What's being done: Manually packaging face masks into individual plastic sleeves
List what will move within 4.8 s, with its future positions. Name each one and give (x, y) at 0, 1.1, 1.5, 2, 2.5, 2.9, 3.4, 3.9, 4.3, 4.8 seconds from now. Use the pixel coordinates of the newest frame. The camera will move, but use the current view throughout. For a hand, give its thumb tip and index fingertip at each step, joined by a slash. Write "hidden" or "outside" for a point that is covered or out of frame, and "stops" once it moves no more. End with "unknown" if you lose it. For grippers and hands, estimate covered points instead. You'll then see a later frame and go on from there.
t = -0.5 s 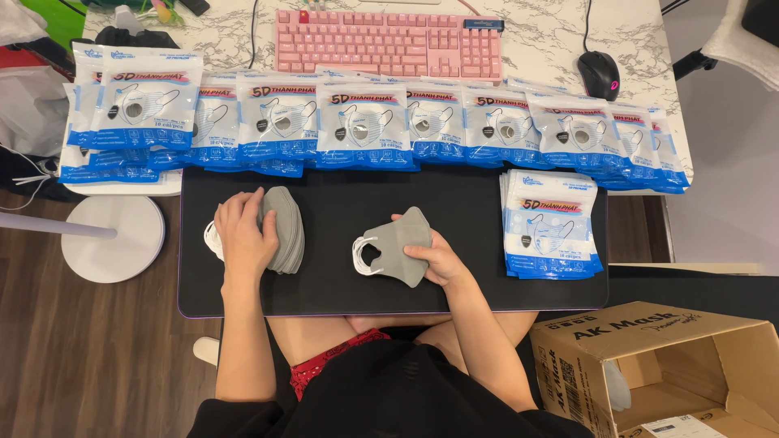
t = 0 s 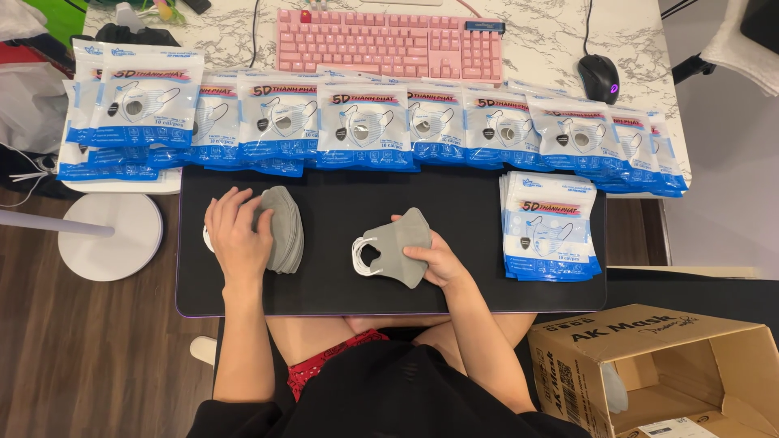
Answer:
bunch of grey face masks: (397, 248) (406, 251) (407, 249) (406, 248) (396, 247) (394, 246) (395, 247) (397, 248) (415, 234) (410, 248)
grey face mask: (275, 226) (405, 253) hidden hidden hidden hidden hidden hidden hidden hidden
grey face mask: hidden (267, 227) (267, 227) (267, 227) (267, 227) (267, 227) (276, 224) (293, 243) (395, 257) (404, 255)
left hand: (270, 208)/(260, 201) (398, 237)/(402, 222) (401, 232)/(403, 219) (402, 232)/(404, 217) (299, 208)/(297, 194) (274, 211)/(262, 192) (276, 211)/(260, 197) (287, 229)/(280, 223) (390, 236)/(388, 218) (399, 232)/(397, 220)
right hand: (403, 252)/(395, 220) (408, 249)/(402, 232) (422, 243)/(405, 224) (402, 248)/(400, 228) (398, 249)/(393, 222) (399, 249)/(393, 220) (399, 248)/(392, 219) (400, 250)/(393, 220) (401, 248)/(395, 224) (410, 243)/(401, 233)

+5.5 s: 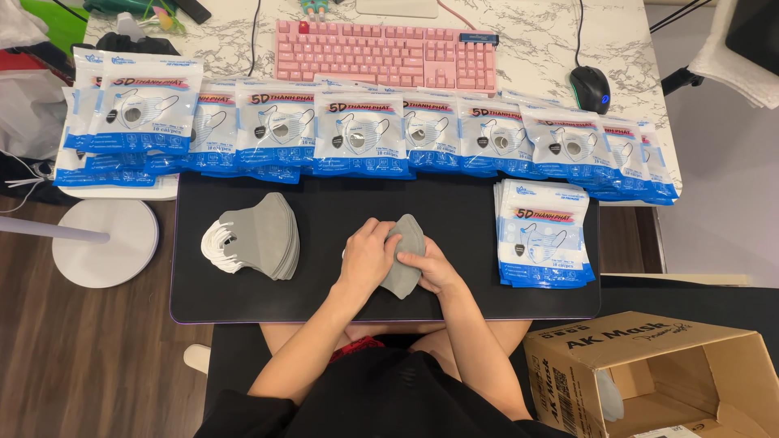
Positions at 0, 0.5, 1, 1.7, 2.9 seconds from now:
grey face mask: (258, 235) (258, 235) (258, 235) (268, 231) (403, 256)
left hand: (398, 235)/(392, 226) (363, 248)/(364, 225) (263, 223)/(249, 205) (260, 220)/(251, 222) (390, 232)/(393, 224)

